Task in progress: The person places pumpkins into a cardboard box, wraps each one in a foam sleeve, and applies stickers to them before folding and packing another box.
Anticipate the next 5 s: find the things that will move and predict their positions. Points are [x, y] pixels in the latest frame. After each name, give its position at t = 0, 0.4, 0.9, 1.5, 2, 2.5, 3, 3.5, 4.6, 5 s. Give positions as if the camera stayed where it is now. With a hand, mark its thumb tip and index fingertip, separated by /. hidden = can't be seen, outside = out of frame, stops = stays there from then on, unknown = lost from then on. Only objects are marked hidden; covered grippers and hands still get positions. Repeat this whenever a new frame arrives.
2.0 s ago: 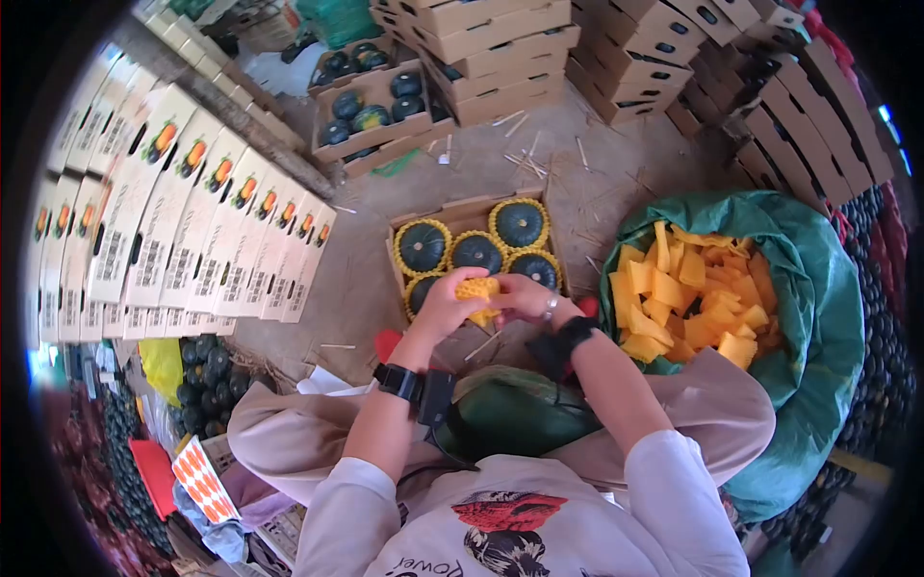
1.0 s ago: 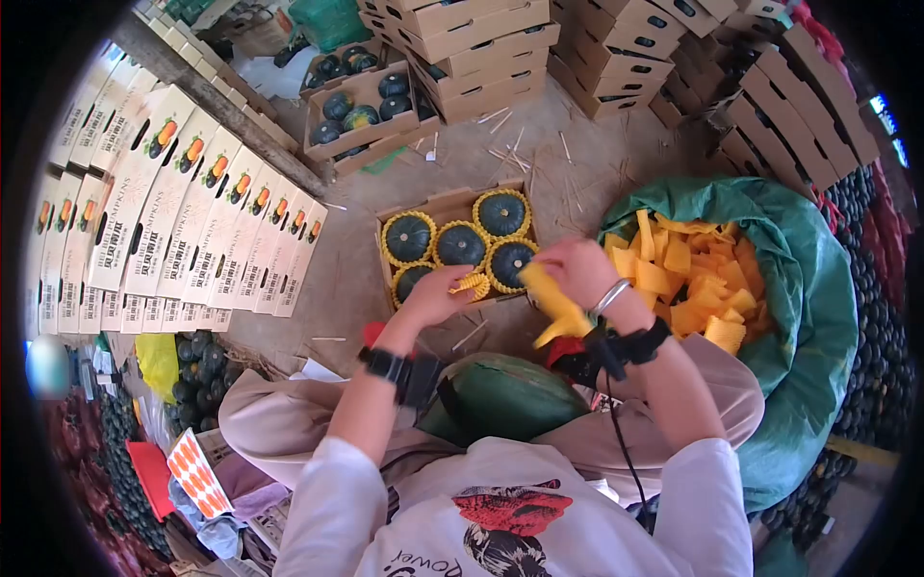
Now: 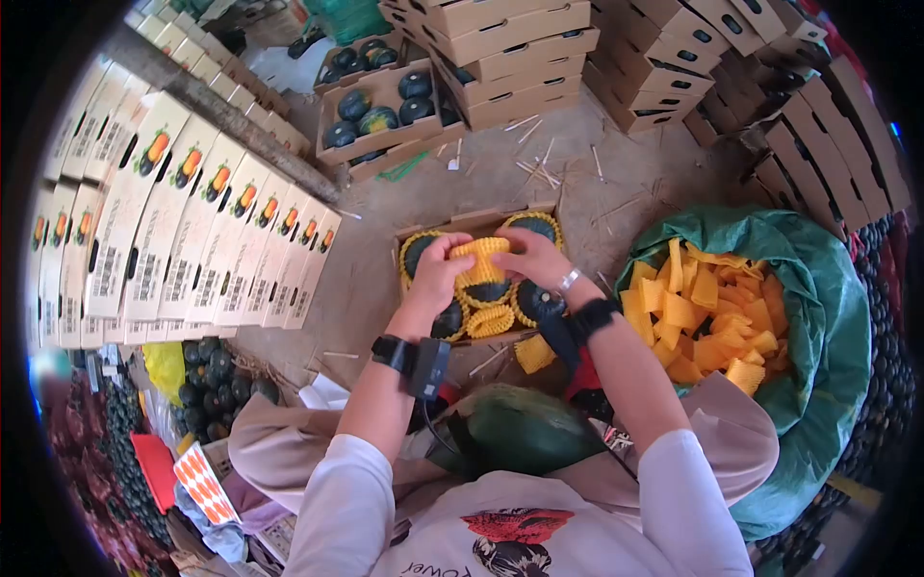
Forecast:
yellow foam sleeve: [481, 261] [473, 238] [481, 236] [470, 234] stops
yellow foam sleeve: [536, 353] [536, 353] [526, 358] [626, 262] hidden hidden hidden hidden hidden hidden
sheet of orange stickers: [206, 485] [206, 485] [206, 485] [206, 485] [206, 485] [204, 486] [197, 484] [302, 395] [352, 383] [350, 378]
left hand: [472, 259]/[469, 243] [466, 244]/[468, 221] [469, 241]/[470, 223] [226, 481]/[224, 473] [284, 527]/[286, 526] [238, 521]/[236, 519] [224, 505]/[212, 495] [304, 476]/[293, 470] [343, 417]/[342, 422] [341, 409]/[339, 415]
right hand: [497, 269]/[499, 246] [486, 231]/[484, 228] [535, 363]/[527, 355] [630, 271]/[631, 253] [471, 232]/[473, 217] [481, 265]/[479, 239] [377, 408]/[360, 392] [338, 435]/[317, 422] [429, 321]/[432, 320] [430, 329]/[425, 322]

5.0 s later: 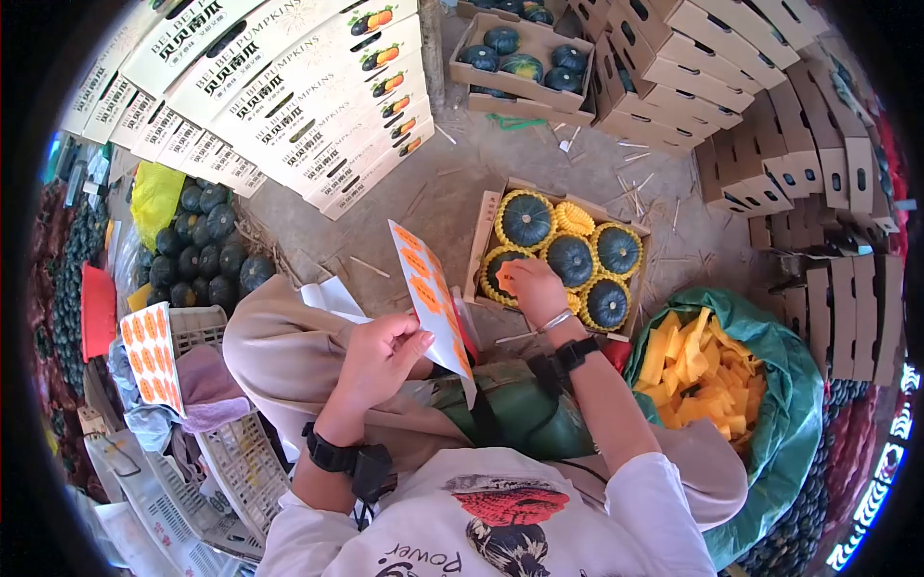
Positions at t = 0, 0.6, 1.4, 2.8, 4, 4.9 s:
sheet of orange stickers: [432, 303] [442, 318] [451, 250] [494, 320] [524, 264] [428, 364]
left hand: [429, 338]/[419, 343] [432, 355]/[417, 361] [432, 300]/[430, 302] [485, 322]/[479, 317] [477, 322]/[473, 280] [468, 348]/[465, 324]
right hand: [511, 286]/[509, 278] [478, 310]/[472, 307] [502, 298]/[502, 258] [571, 263]/[578, 261] [615, 256]/[618, 248] [497, 374]/[506, 349]

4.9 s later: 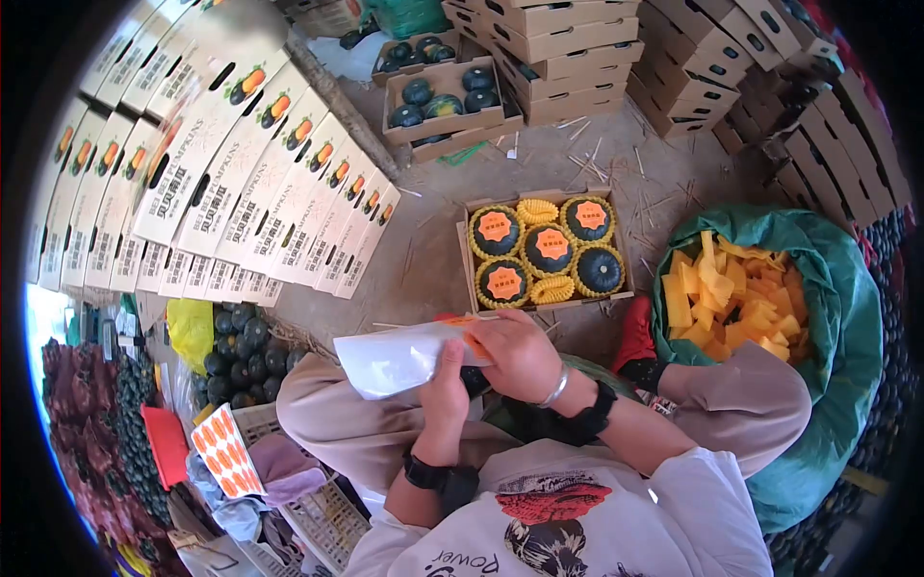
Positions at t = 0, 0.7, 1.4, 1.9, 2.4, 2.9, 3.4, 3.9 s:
sheet of orange stickers: [404, 356] [447, 324] [264, 251] [306, 348] [309, 412] stops
orange sticker: [471, 335] [619, 250] [599, 254] hidden hidden hidden hidden hidden
printed cardboard box lid: hidden hidden hidden outside outside outside hidden [193, 539]
left hand: [448, 342]/[446, 327] [468, 346]/[466, 341] [257, 358]/[263, 340] [366, 368]/[373, 361] [312, 482]/[318, 481] outside unknown
right hand: [480, 355]/[477, 332] [609, 261]/[613, 266] [583, 282]/[586, 251] [577, 294]/[580, 259] [568, 253]/[573, 233] [531, 245]/[533, 229] [517, 278]/[514, 260] [532, 534]/[564, 553]

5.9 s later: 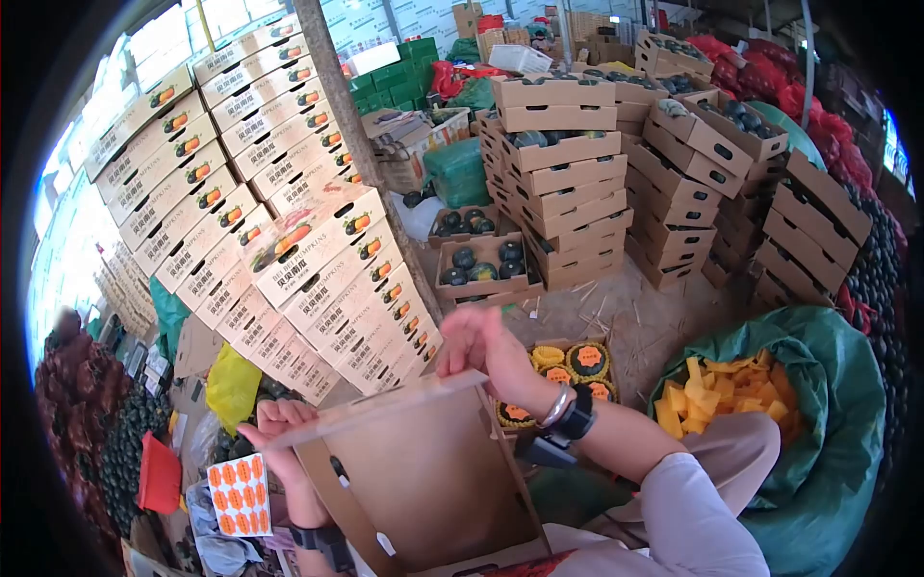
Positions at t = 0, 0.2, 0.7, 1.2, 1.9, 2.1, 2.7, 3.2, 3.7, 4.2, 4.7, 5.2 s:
printed cardboard box lid: [419, 476] [427, 482] [579, 287] [487, 377] [551, 372] [550, 373] [551, 376] [552, 381] [549, 379] [552, 379] [552, 379] hidden
open cardboard box: [484, 268] [484, 268] [484, 268] [484, 268] [484, 268] [484, 268] [484, 268] [484, 268] [484, 268] [479, 274] [496, 296] [553, 379]
green and yellow pumpkin: [482, 273] [482, 273] [482, 273] [482, 273] [482, 273] [482, 273] [482, 273] [482, 273] [482, 273] [475, 278] [490, 291] [558, 378]
dark green pumpkin: [511, 270] [511, 270] [511, 270] [511, 270] [511, 270] [511, 270] [511, 270] [511, 270] [511, 270] [503, 273] [526, 294] [602, 379]
dark green pumpkin: [511, 251] [511, 251] [511, 251] [511, 251] [511, 251] [511, 251] [511, 251] [511, 251] [511, 251] [506, 255] [523, 275] [582, 347]
left hand: [255, 418]/[285, 419] [342, 446]/[338, 418] [360, 387]/[372, 381] [407, 344]/[402, 304] [482, 400]/[493, 405] [483, 406]/[496, 409] [508, 372]/[499, 375] [515, 368]/[492, 374] [487, 326]/[482, 332] [464, 284]/[472, 296] [473, 311]/[478, 316] [550, 408]/[559, 410]
right hand: [466, 349]/[432, 328] [447, 409]/[437, 385] [550, 377]/[535, 374] [559, 406]/[543, 420] [613, 364]/[605, 359] [614, 362]/[610, 361] [608, 358]/[606, 359] [597, 343]/[601, 330] [556, 345]/[560, 327] [557, 341]/[561, 330] [578, 340]/[583, 321] [693, 401]/[694, 383]

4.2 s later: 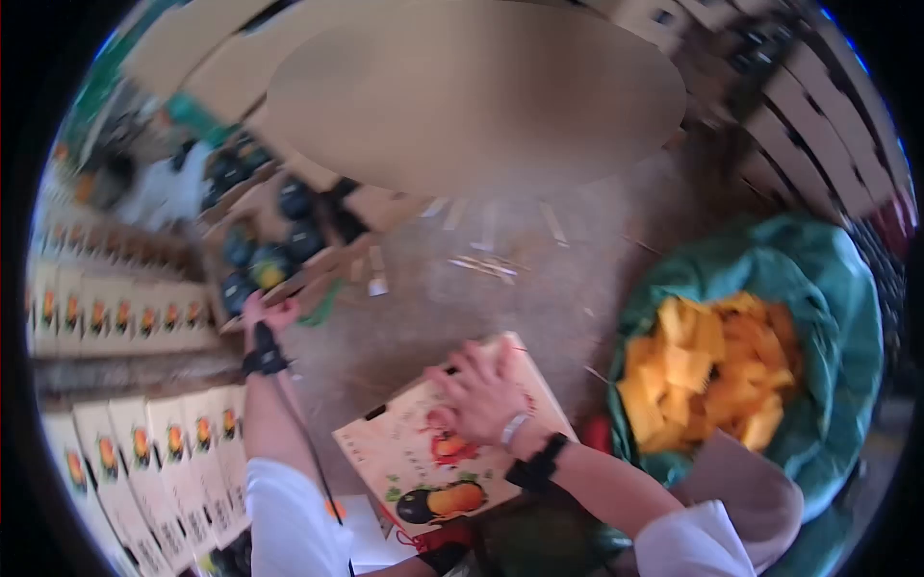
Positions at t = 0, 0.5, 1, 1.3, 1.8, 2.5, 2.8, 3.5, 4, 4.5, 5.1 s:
open cardboard box: [271, 252] [294, 335] [458, 461] [451, 455] stops
green and yellow pumpkin: [269, 267] [276, 354] [470, 492] [466, 500] [466, 500] [448, 501] [462, 502] outside [471, 489] [457, 490] [457, 490]
dark green pumpkin: [302, 241] [337, 339] [544, 463] stops
dark green pumpkin: [296, 199] [318, 280] [491, 412] stops
yellow foam sleeve: hidden hidden hidden hidden hidden hidden hidden hidden hidden [610, 503] outside
left hand: [257, 289]/[280, 294] [275, 413]/[287, 403] [475, 525]/[489, 511] [502, 563]/[521, 548] outside [415, 567]/[414, 548] [396, 567]/[379, 548] outside [504, 521]/[484, 489] outside/[473, 548] outside/[449, 573]
right hand: [438, 408]/[436, 367] [476, 395]/[473, 356] [677, 378]/[674, 347] [627, 448]/[625, 421] outside [442, 535]/[433, 522] [459, 533]/[439, 499] outside/[472, 558] [617, 453]/[606, 439] [619, 488]/[615, 473] outside

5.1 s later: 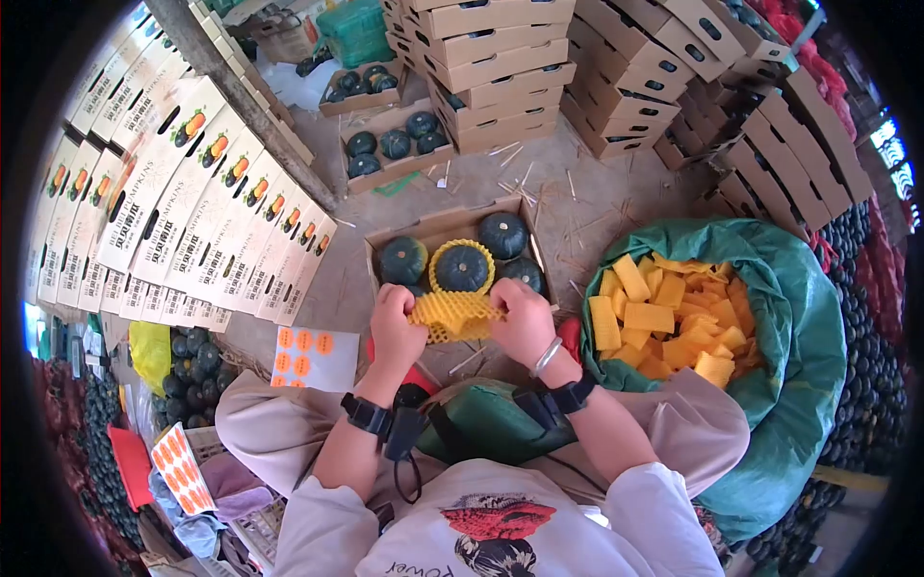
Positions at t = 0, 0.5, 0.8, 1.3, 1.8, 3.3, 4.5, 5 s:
dark green pumpkin: [521, 278] [510, 279] [509, 286] [466, 333] [464, 331] [516, 279] stops
dark green pumpkin: [501, 235] [501, 235] [501, 235] [501, 235] [501, 235] [501, 235] [474, 315] [471, 309]
yellow foam sleeve: [456, 313] [456, 289] [456, 318] [433, 319] [454, 300] [515, 283] stops
yellow foam sleeve: hidden hidden hidden hidden hidden [483, 373] [432, 280] [456, 276]
left hand: [439, 322]/[432, 307] [429, 290]/[426, 291] [458, 321]/[449, 317] [457, 362]/[448, 295] [470, 348]/[439, 294] [502, 355]/[498, 317] [427, 312]/[444, 275] [463, 326]/[421, 274]
right hand: [486, 324]/[483, 314] [497, 304]/[505, 257] [507, 308]/[509, 261] [481, 344]/[467, 313] [500, 312]/[498, 301] [510, 352]/[504, 340] [476, 279]/[454, 274] [500, 278]/[472, 271]

